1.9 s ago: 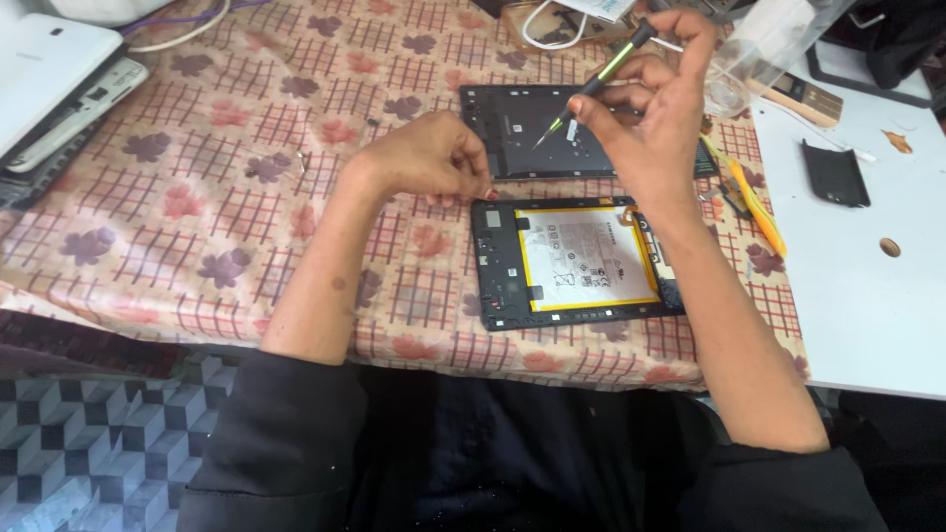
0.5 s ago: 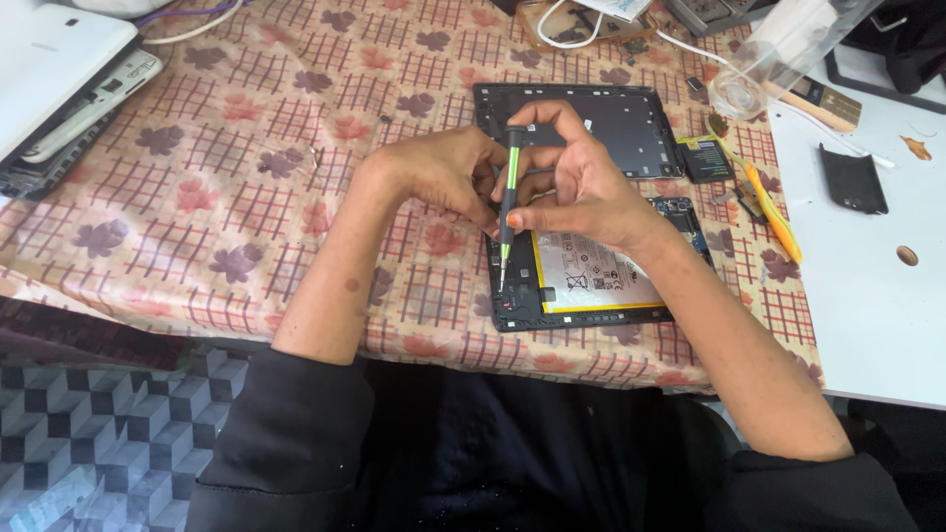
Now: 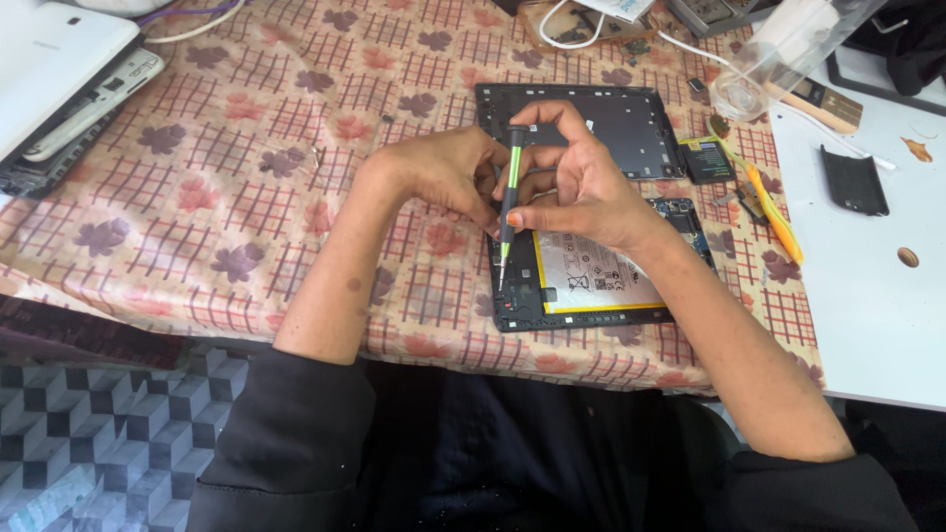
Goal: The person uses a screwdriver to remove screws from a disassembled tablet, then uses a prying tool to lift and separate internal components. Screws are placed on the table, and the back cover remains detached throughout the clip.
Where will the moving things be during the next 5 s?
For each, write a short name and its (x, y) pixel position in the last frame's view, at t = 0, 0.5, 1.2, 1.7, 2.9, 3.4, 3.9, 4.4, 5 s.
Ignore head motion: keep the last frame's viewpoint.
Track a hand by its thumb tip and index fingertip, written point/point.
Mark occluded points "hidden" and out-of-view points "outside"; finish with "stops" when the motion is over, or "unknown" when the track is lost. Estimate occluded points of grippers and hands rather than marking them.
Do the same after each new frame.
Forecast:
green and black screwdriver: (510, 204) (508, 208) (515, 235) (521, 230) (508, 236) (524, 220) (511, 228) (581, 111) (599, 108)
left hand: (491, 237)/(496, 203) (487, 235)/(503, 201) (482, 229)/(513, 197) (486, 232)/(509, 198) (481, 227)/(505, 200) (486, 229)/(504, 201) (482, 218)/(500, 192) (497, 162)/(493, 142) (484, 172)/(481, 165)
right hand: (511, 220)/(517, 124) (512, 230)/(518, 126) (516, 261)/(537, 200) (508, 249)/(552, 174) (507, 258)/(526, 192) (496, 246)/(548, 158) (510, 254)/(532, 183) (569, 130)/(644, 46) (587, 125)/(648, 45)

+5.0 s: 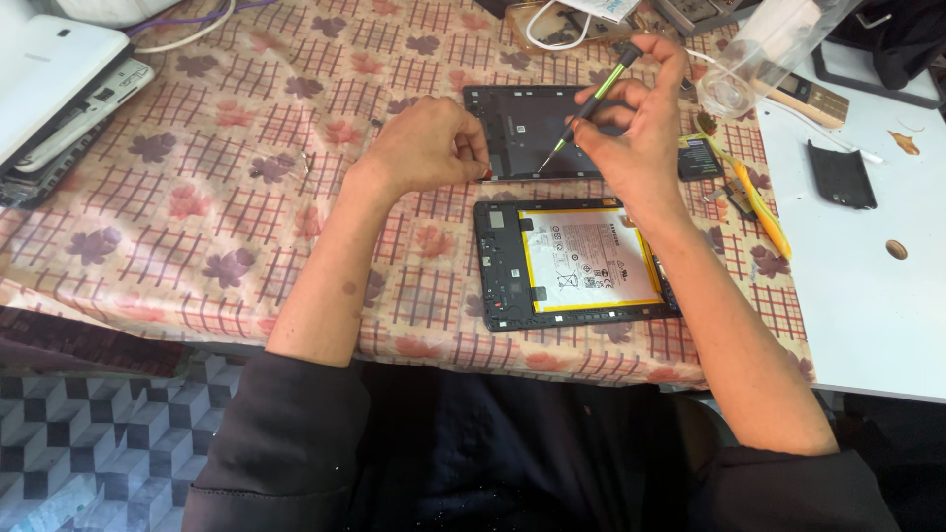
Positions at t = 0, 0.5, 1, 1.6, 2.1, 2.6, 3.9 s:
left hand: (476, 171)/(473, 165) (493, 160)/(490, 148) (507, 184)/(509, 169) (514, 183)/(511, 170) (518, 181)/(510, 163) stops
right hand: (578, 124)/(635, 43) (572, 118)/(635, 45) (554, 119)/(623, 42) (560, 116)/(631, 42) (564, 116)/(636, 39) stops

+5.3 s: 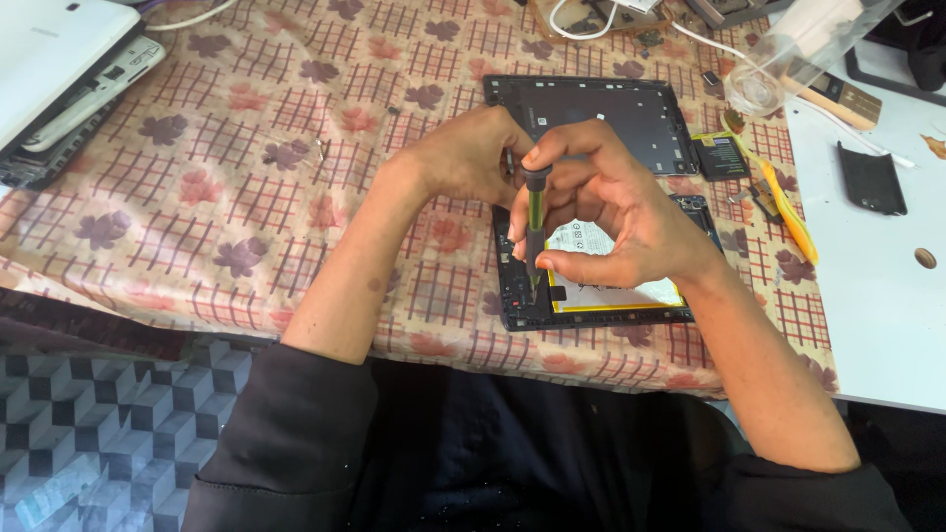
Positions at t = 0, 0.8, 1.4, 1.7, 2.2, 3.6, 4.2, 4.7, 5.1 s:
green and black screwdriver: (535, 231) (524, 233) (541, 247) (557, 250) (560, 272) (541, 221) (547, 227) (638, 78) (650, 77)
left hand: (521, 207)/(525, 182) (499, 196)/(509, 183) (522, 212)/(524, 190) (522, 216)/(527, 191) (523, 218)/(525, 190) (516, 214)/(519, 195) (523, 151)/(521, 142) (508, 144)/(504, 137) (495, 147)/(500, 141)
right hand: (542, 262)/(533, 164) (528, 265)/(517, 172) (543, 276)/(555, 199) (544, 280)/(577, 204) (570, 297)/(585, 248) (535, 251)/(567, 143) (524, 262)/(562, 174) (623, 99)/(709, 39) (636, 96)/(719, 46)

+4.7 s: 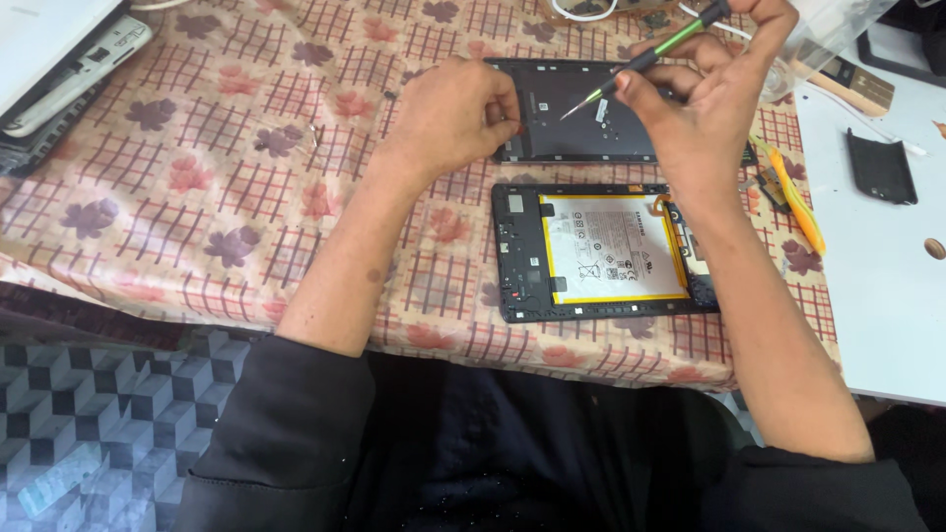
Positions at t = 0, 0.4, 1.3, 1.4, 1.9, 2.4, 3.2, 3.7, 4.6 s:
green and black screwdriver: (643, 61) (655, 61) (603, 83) (603, 83) (614, 114) (555, 217) (547, 220) (541, 222) (548, 224)
left hand: (508, 129)/(504, 123) (495, 133)/(499, 127) (496, 133)/(496, 130) (495, 132)/(497, 129) (532, 189)/(529, 166) (518, 211)/(522, 183) (511, 206)/(517, 181) (502, 272)/(511, 218) (526, 313)/(523, 247)
right hand: (627, 83)/(718, 19) (641, 81)/(728, 27) (605, 92)/(670, 58) (605, 93)/(673, 59) (621, 118)/(673, 35) (567, 232)/(564, 134) (555, 234)/(554, 142) (552, 239)/(546, 145) (559, 242)/(556, 145)

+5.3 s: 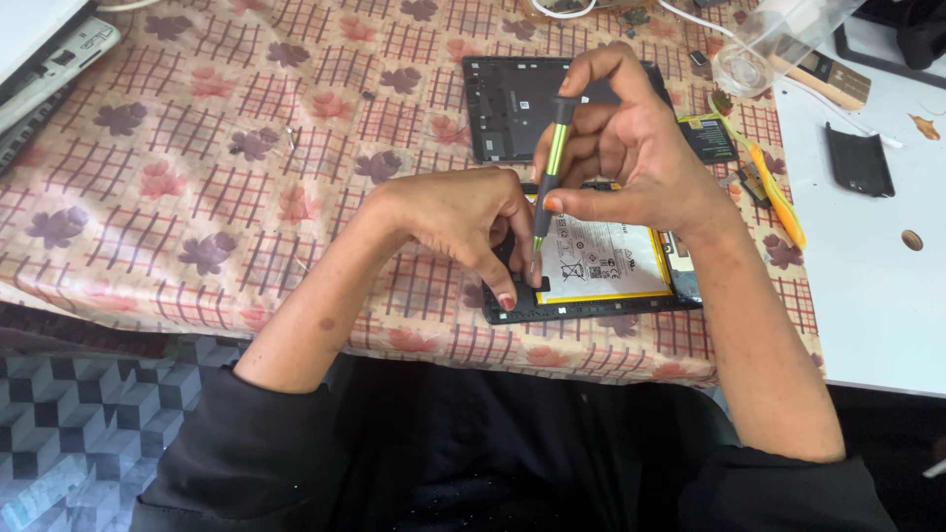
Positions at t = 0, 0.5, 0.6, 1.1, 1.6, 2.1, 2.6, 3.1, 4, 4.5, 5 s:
green and black screwdriver: (550, 180) (549, 178) (548, 178) (548, 178) (547, 179) (545, 180) (553, 193) (534, 217) (519, 241) (552, 263) (564, 260)
left hand: (503, 305)/(526, 282) (514, 290)/(515, 268) (513, 291)/(512, 266) (516, 295)/(522, 271) (516, 296)/(522, 272) (514, 297)/(520, 274) (508, 292)/(528, 273) (513, 288)/(518, 247) (510, 286)/(519, 238) (530, 243)/(522, 223) (525, 170)/(505, 166)
right hand: (550, 206)/(576, 104) (552, 201)/(582, 98) (553, 200)/(583, 97) (550, 199)/(582, 98) (550, 201)/(581, 101) (547, 202)/(578, 102) (555, 213)/(581, 106) (540, 240)/(541, 139) (528, 268)/(517, 177) (557, 284)/(592, 215) (577, 271)/(609, 216)

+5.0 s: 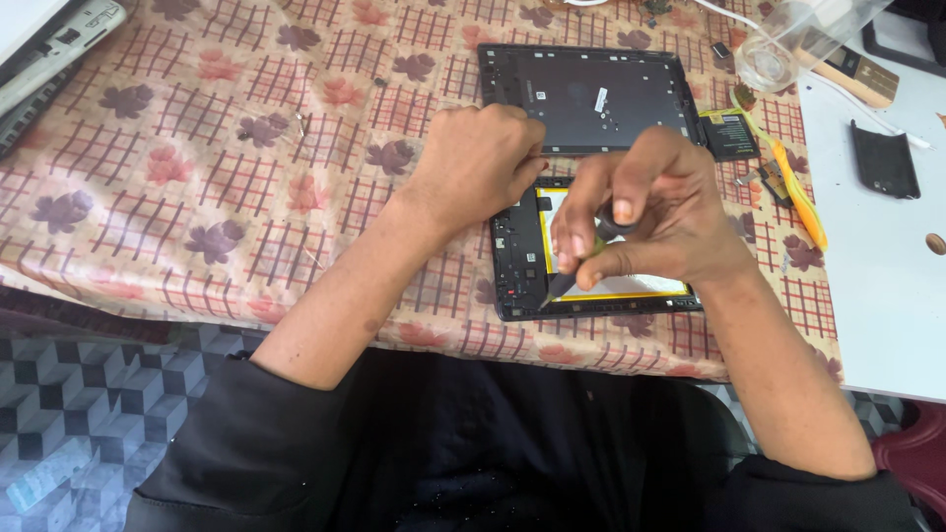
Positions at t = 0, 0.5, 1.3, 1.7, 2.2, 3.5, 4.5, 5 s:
green and black screwdriver: (582, 257) (574, 262) (570, 254) (570, 236) (581, 197) (856, 99) (693, 148) (649, 180)
opened tablet with exposed battery: (612, 245) (612, 245) (612, 245) (612, 245) (612, 245) (612, 245) (551, 266) (547, 268)
left hand: (540, 162)/(520, 158) (550, 162)/(522, 162) (544, 169)/(521, 160) (551, 173)/(525, 164) (544, 166)/(528, 161) (520, 137)/(507, 128) (542, 156)/(529, 150) (551, 157)/(535, 153)
right hand: (596, 269)/(632, 213) (582, 290)/(598, 230) (568, 288)/(592, 210) (551, 279)/(602, 182) (565, 204)/(641, 115) (833, 114)/(841, 80) (669, 160)/(664, 136) (591, 224)/(604, 185)

